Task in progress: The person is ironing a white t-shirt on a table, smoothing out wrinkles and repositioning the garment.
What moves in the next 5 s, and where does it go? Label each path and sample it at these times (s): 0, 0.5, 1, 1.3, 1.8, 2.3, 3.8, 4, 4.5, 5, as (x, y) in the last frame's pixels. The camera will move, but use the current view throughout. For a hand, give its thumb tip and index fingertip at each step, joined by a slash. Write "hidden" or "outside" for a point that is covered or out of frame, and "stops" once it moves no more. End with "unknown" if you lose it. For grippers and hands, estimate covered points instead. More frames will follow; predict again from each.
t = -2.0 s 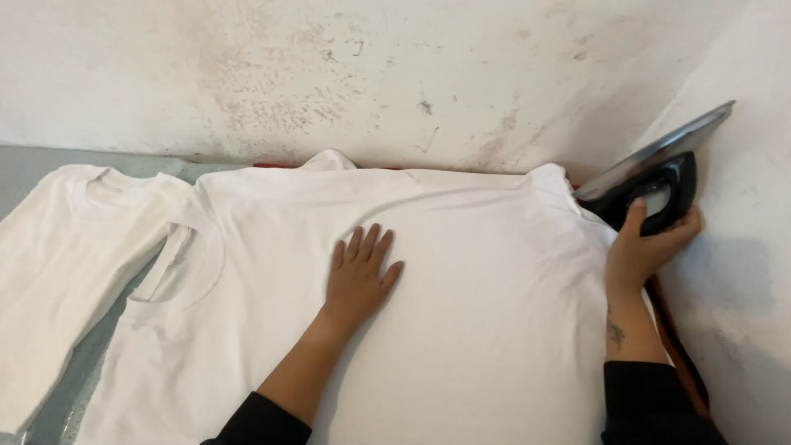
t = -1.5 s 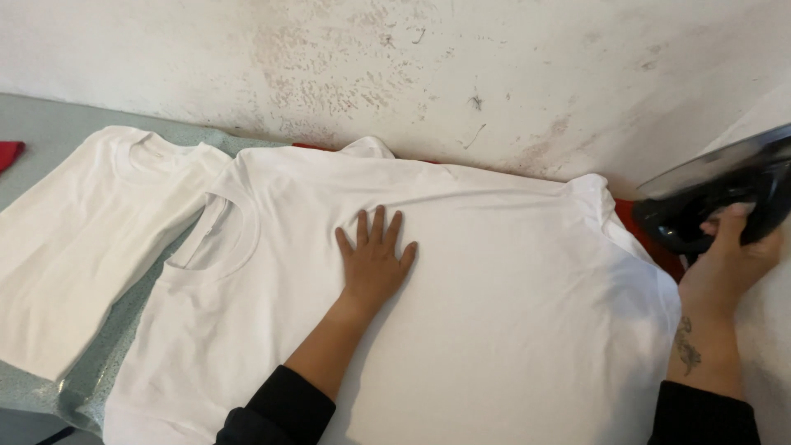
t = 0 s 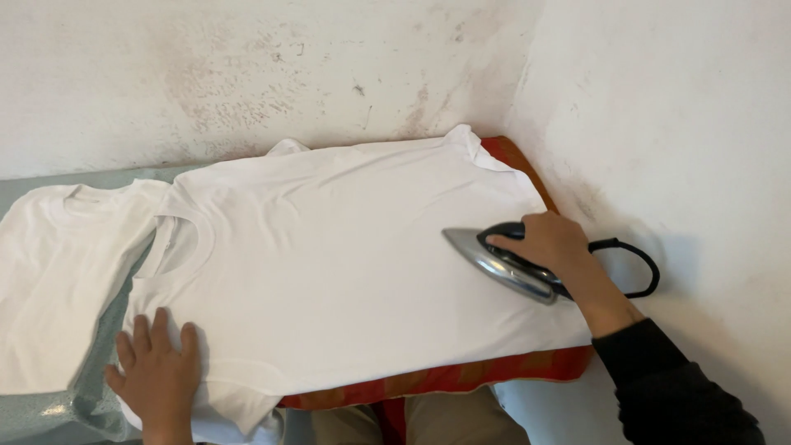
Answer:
black and silver iron: (509, 260) (492, 272) (340, 242) (329, 189) (291, 226) (264, 331) (259, 311) (322, 280) (440, 262) (393, 321)
white t-shirt: (352, 272) (352, 272) (373, 289) (359, 272) (353, 272) (368, 266) (343, 274) (344, 274) (344, 274) (363, 271)
left hand: (185, 327)/(161, 310) (147, 323)/(117, 333) (126, 309)/(125, 313) (121, 311)/(105, 305) (116, 312)/(97, 310) (135, 323)/(118, 330) (110, 373)/(107, 375) (199, 307)/(180, 306) (182, 313)/(158, 304) (226, 433)/(248, 411)
right hand: (485, 240)/(529, 251) (466, 241)/(514, 260) (318, 231)/(363, 224) (300, 167)/(338, 177) (259, 214)/(299, 199) (233, 333)/(274, 294) (219, 309)/(267, 271) (290, 269)/(331, 241) (415, 242)/(455, 229) (371, 303)/(425, 298)

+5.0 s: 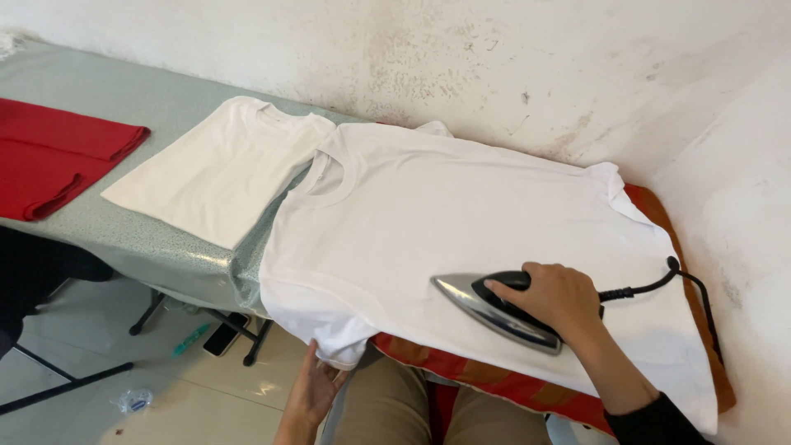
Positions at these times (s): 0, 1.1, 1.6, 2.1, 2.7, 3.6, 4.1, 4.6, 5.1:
black and silver iron: (501, 309) (445, 276) (425, 288) (408, 275) (408, 269) (407, 267) (407, 267) (408, 267) (386, 302)
left hand: (314, 341)/(329, 334) (291, 340)/(259, 303) (274, 361)/(249, 347) (278, 302)/(283, 301) (287, 363)/(301, 364) (238, 371)/(253, 363) (296, 385)/(303, 363) (274, 395)/(279, 376) (289, 400)/(294, 381)
right hand: (487, 285)/(539, 302) (424, 249)/(468, 267) (405, 266)/(455, 276) (388, 250)/(435, 263) (388, 241)/(434, 257) (388, 240)/(433, 254) (388, 240)/(433, 255) (388, 241)/(433, 251) (367, 289)/(418, 285)

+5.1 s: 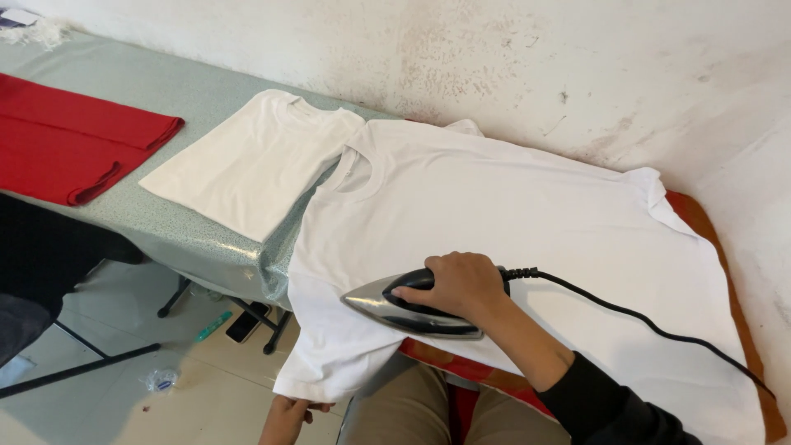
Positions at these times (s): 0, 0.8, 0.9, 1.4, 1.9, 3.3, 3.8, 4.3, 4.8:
black and silver iron: (414, 304) (368, 254) (365, 251) (419, 281) (663, 306) (504, 307) (507, 230) (667, 281) (632, 369)
left hand: (310, 394)/(315, 375) (288, 299)/(282, 299) (289, 287)/(283, 280) (356, 219)/(360, 210) (378, 225)/(347, 209) (378, 226)/(346, 210) (378, 225)/(347, 210) (377, 226)/(346, 210) (373, 230)/(346, 205)
right hand: (396, 290)/(447, 289) (344, 242)/(393, 241) (340, 231)/(386, 237) (400, 259)/(436, 261) (652, 263)/(693, 292) (494, 297)/(525, 291) (504, 197)/(523, 206) (678, 242)/(695, 263) (626, 339)/(690, 371)

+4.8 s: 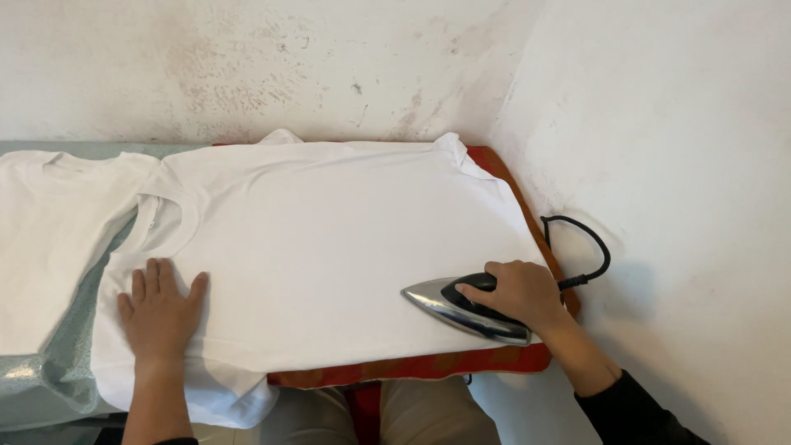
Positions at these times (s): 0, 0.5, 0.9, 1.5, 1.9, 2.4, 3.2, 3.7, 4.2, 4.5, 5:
black and silver iron: (471, 308) (472, 263) (405, 308) (308, 320) (405, 267) (475, 249) (474, 244) (473, 317) (492, 293) (484, 301) (418, 269)
white t-shirt: (328, 260) (328, 260) (328, 260) (328, 260) (328, 260) (328, 260) (341, 243) (328, 256) stops
left hand: (201, 275)/(160, 260) (200, 275)/(159, 259) (199, 274)/(160, 259) (195, 273)/(163, 258) (192, 272)/(161, 256) (417, 307)/(406, 277) (556, 349)/(556, 338) (270, 298)/(258, 272) (268, 297)/(251, 272) stops
right hand: (459, 285)/(508, 290) (456, 241)/(496, 252) (394, 295)/(435, 284) (280, 309)/(331, 301) (383, 242)/(421, 251) (463, 228)/(495, 236) (461, 228)/(496, 231) (470, 309)/(507, 299) (481, 278)/(522, 282) (474, 284)/(516, 287) (398, 245)/(437, 259)

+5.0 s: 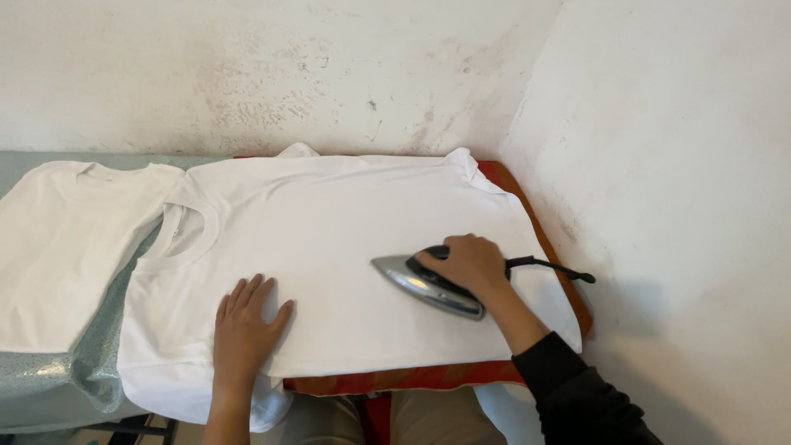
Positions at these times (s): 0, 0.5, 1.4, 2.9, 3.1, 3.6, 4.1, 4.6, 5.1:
black and silver iron: (433, 281) (374, 279) (435, 327) (503, 289) (473, 326) (422, 270) (336, 265) (283, 236) (282, 205)
white t-shirt: (346, 266) (346, 266) (346, 266) (346, 266) (346, 266) (346, 266) (346, 266) (339, 263) (330, 251)
left hand: (287, 306)/(270, 281) (243, 300)/(244, 275) (249, 303)/(254, 282) (259, 306)/(260, 286) (260, 306)/(261, 286) (257, 309)/(261, 292) (167, 299)/(116, 292) (143, 284)/(131, 287) (140, 283)/(128, 285)
right hand: (413, 256)/(451, 271) (351, 256)/(388, 261) (426, 314)/(462, 310) (490, 265)/(528, 279) (467, 309)/(506, 302) (404, 249)/(444, 259) (315, 243)/(356, 251) (255, 216)/(293, 215) (257, 184)/(291, 179)

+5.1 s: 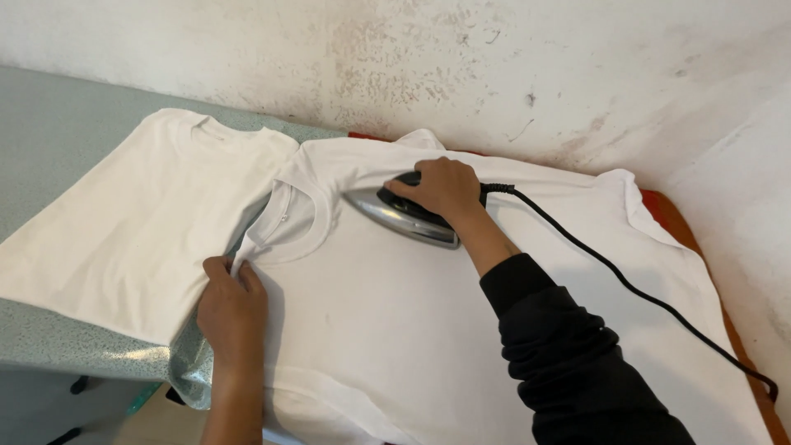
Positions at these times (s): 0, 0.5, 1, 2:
black and silver iron: (407, 211) (408, 214) (551, 252) (619, 320)
right hand: (387, 184)/(420, 179) (393, 193)/(422, 187) (544, 221)/(579, 231) (630, 290)/(682, 332)

